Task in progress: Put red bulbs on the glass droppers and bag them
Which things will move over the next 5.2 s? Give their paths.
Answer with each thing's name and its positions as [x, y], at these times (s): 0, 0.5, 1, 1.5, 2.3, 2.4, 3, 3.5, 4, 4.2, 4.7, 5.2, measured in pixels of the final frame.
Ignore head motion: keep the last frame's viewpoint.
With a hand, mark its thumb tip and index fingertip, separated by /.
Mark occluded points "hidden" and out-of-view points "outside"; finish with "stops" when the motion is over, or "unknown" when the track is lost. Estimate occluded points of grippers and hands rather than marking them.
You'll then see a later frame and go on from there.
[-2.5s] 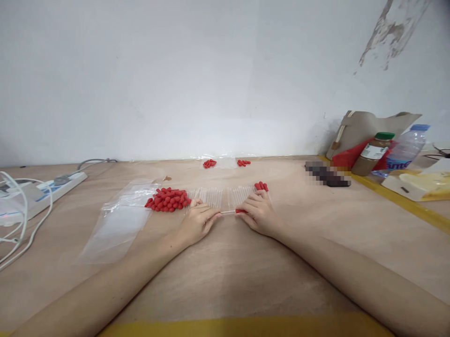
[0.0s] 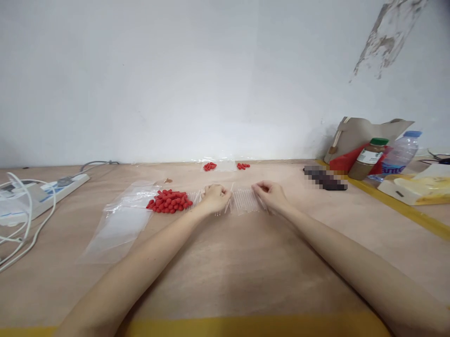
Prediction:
red rubber bulb: hidden hidden [185, 199] [209, 199] [218, 209] [219, 211] [222, 216] [220, 218] [219, 212] [237, 183] [268, 189] hidden
clear glass dropper tube: hidden [244, 194] [240, 204] [236, 205] [231, 209] [231, 210] [231, 214] [230, 216] [228, 212] [248, 192] [273, 199] hidden
left hand: [232, 191]/[229, 200] [207, 202]/[208, 199] [194, 201]/[194, 202] [216, 202]/[213, 204] [222, 212]/[224, 209] [223, 213]/[225, 211] [224, 217]/[226, 218] [225, 220]/[226, 220] [222, 214]/[225, 211] [215, 209]/[217, 196] [216, 211]/[218, 204] [217, 213]/[219, 208]
right hand: [254, 186]/[252, 189] [244, 186]/[243, 192] [242, 205]/[241, 205] [241, 207]/[238, 206] [238, 211]/[233, 209] [239, 211]/[232, 209] [239, 212]/[234, 214] [235, 216]/[232, 218] [232, 215]/[230, 216] [249, 195]/[248, 199] [263, 196]/[267, 192] [262, 197]/[264, 195]

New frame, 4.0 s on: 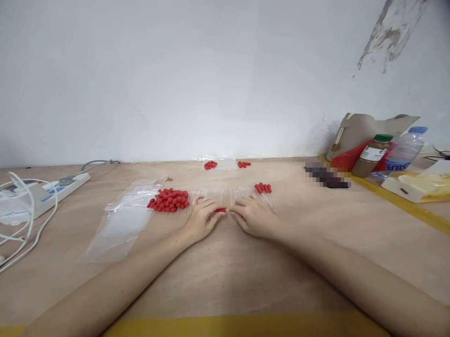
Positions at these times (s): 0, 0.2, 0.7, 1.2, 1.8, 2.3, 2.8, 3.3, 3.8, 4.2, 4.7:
red rubber bulb: [221, 211] [239, 182] [269, 187] hidden hidden hidden hidden hidden hidden hidden hidden
clear glass dropper tube: [229, 211] [249, 190] [274, 198] hidden hidden hidden hidden hidden hidden hidden hidden
clear glass dropper tube: hidden hidden hidden hidden hidden hidden hidden hidden [253, 190] [263, 178] [258, 175]
left hand: [223, 212]/[227, 209] [217, 207]/[218, 194] [217, 210]/[219, 202] [218, 211]/[220, 207] [213, 205]/[213, 201] [189, 189]/[185, 188] [190, 189]/[185, 188] [190, 190]/[186, 190] [192, 203]/[190, 197] [190, 206]/[188, 204] [194, 196]/[192, 196]
right hand: [233, 214]/[232, 215] [251, 193]/[249, 197] [265, 195]/[268, 190] [263, 196]/[266, 194] [260, 193]/[259, 194] [257, 192]/[257, 196] [264, 189]/[260, 192] [257, 195]/[259, 198] [256, 191]/[259, 199] [263, 183]/[263, 187] [266, 181]/[261, 179]

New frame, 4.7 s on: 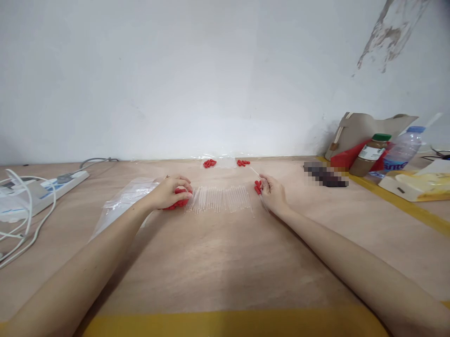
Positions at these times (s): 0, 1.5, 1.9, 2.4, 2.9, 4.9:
red rubber bulb: [181, 190] [223, 212] [222, 214] [221, 216] [258, 174] [269, 186]
clear glass dropper tube: [256, 173] [235, 209] [234, 212] [232, 215] [266, 185] hidden
left hand: [192, 194]/[190, 194] [225, 212]/[229, 212] [227, 215]/[227, 216] [229, 218]/[229, 218] [216, 208]/[217, 194] [181, 190]/[182, 189]
right hand: [264, 180]/[259, 177] [242, 208]/[238, 211] [240, 211]/[242, 218] [236, 213]/[239, 221] [261, 186]/[262, 187] [251, 200]/[251, 196]

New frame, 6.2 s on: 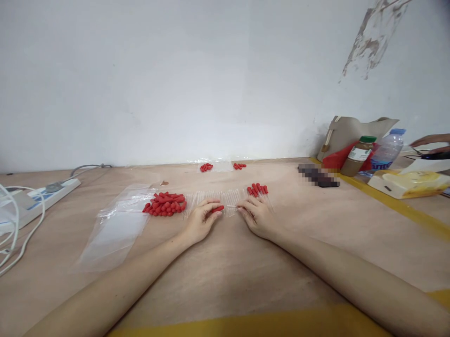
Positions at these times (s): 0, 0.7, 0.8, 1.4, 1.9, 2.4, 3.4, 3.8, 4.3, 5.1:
red rubber bulb: [218, 209] [220, 215] [220, 216] [220, 217] [257, 176] [265, 188] hidden hidden hidden [267, 190]
clear glass dropper tube: [233, 208] [232, 214] [232, 215] [231, 216] [266, 186] [270, 198] hidden hidden hidden hidden
red rubber bulb: hidden hidden hidden hidden hidden hidden hidden hidden [183, 200] [194, 190]
clear glass dropper tube: hidden hidden hidden hidden hidden hidden hidden hidden [250, 194] [260, 200]
left hand: [220, 212]/[225, 208] [225, 217]/[228, 216] [225, 219]/[228, 216] [226, 220]/[227, 218] [217, 215]/[220, 202] [217, 216]/[221, 207] [217, 217]/[221, 212] [217, 218]/[220, 215] [197, 208]/[190, 201] [195, 195]/[191, 196]
right hand: [241, 209]/[236, 208] [239, 213]/[232, 214] [239, 215]/[234, 217] [236, 217]/[234, 219] [263, 187]/[264, 193] [262, 194]/[270, 200] [252, 196]/[256, 200] [246, 197]/[250, 197] [253, 197]/[257, 201] [262, 200]/[257, 196]

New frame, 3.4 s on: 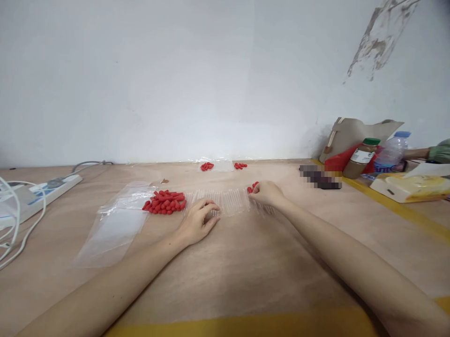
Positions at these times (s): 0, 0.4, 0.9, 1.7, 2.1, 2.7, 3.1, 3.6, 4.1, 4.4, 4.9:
red rubber bulb: hidden hidden [183, 198] [194, 188] [218, 208] [220, 212] [222, 221] [222, 227] [224, 218] [264, 190] hidden
clear glass dropper tube: hidden hidden [250, 194] [260, 201] [240, 209] [233, 213] [234, 220] [234, 225] [237, 224] [270, 200] hidden
left hand: [217, 217]/[220, 211] [217, 217]/[220, 214] [196, 207]/[190, 199] [195, 194]/[191, 195] [220, 215]/[219, 206] [223, 216]/[225, 212] [225, 223]/[228, 225] [229, 229]/[229, 227] [226, 222]/[228, 214] [224, 224]/[225, 217] [226, 226]/[227, 226]
right hand: [253, 196]/[257, 200] [246, 197]/[250, 197] [253, 198]/[258, 202] [263, 200]/[257, 196] [247, 212]/[243, 213] [241, 217]/[237, 219] [241, 220]/[236, 222] [241, 223]/[240, 228] [242, 225]/[241, 228] [263, 197]/[266, 205] [249, 195]/[253, 198]

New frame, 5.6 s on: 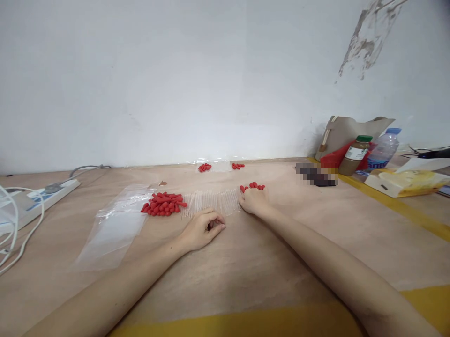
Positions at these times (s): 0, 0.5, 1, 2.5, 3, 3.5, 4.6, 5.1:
red rubber bulb: hidden [179, 198] [187, 196] [218, 215] [219, 223] [219, 228] hidden hidden
clear glass dropper tube: hidden [253, 184] [247, 193] [232, 216] [233, 221] [233, 226] hidden hidden
left hand: [224, 226]/[226, 227] [183, 199]/[184, 201] [188, 197]/[188, 198] [222, 217]/[225, 218] [226, 225]/[228, 226] [228, 231]/[230, 231] [225, 230]/[229, 219] [225, 229]/[230, 223]
right hand: [243, 198]/[244, 201] [255, 188]/[256, 192] [256, 199]/[250, 196] [241, 217]/[236, 219] [246, 220]/[237, 222] [240, 225]/[236, 230] [246, 193]/[251, 200] [248, 193]/[254, 198]

